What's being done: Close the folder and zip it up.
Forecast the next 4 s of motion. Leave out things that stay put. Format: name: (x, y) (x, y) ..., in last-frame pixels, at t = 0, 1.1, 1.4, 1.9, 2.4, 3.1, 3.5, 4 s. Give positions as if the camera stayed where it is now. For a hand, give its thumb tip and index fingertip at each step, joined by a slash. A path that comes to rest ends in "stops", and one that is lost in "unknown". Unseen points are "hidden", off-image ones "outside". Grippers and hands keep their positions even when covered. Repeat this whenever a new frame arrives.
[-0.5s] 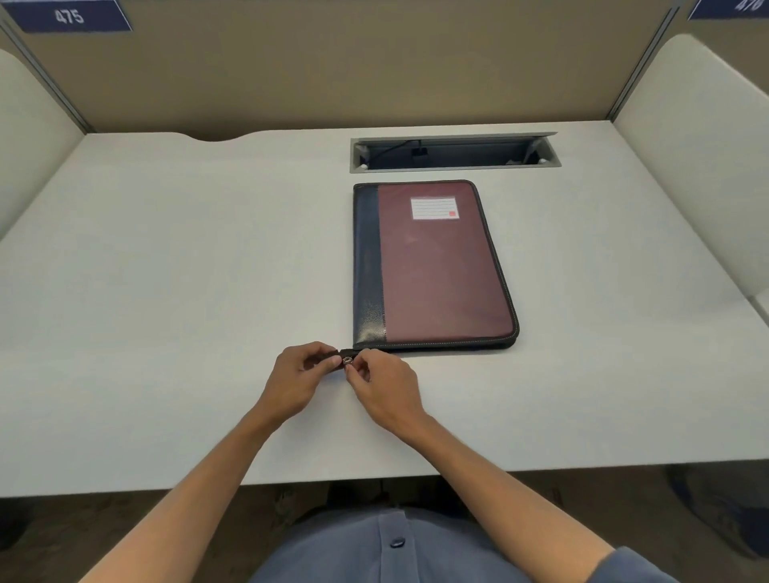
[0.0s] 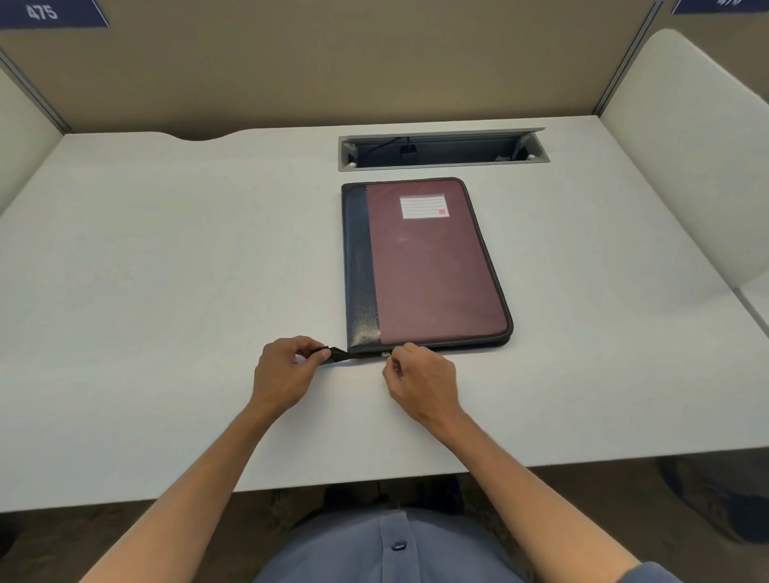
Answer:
left hand: (327, 352)/(329, 354) (397, 348)/(386, 317) (475, 346)/(477, 309) (466, 339)/(474, 312) (473, 337)/(479, 313) (466, 347)/(475, 323) (480, 341)/(464, 320) (480, 222)/(465, 220)
right hand: (394, 361)/(403, 376) (507, 347)/(509, 352) (506, 348)/(509, 354) (520, 320)/(524, 328) (512, 288)/(516, 297) (487, 205)/(488, 217) (479, 196)/(477, 201) (483, 196)/(478, 197)

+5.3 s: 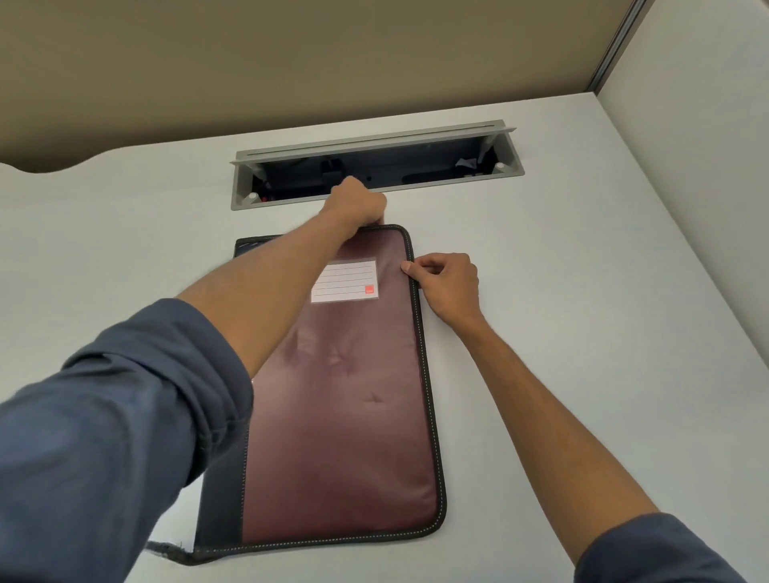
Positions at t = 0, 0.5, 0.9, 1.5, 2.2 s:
left hand: (375, 210)/(371, 214) (299, 231)/(292, 226) (245, 234)/(230, 228) (264, 320)/(225, 286) (268, 394)/(227, 341)
right hand: (404, 261)/(409, 265) (404, 262)/(409, 266) (403, 262)/(410, 265) (394, 324)/(426, 284) (358, 354)/(391, 303)

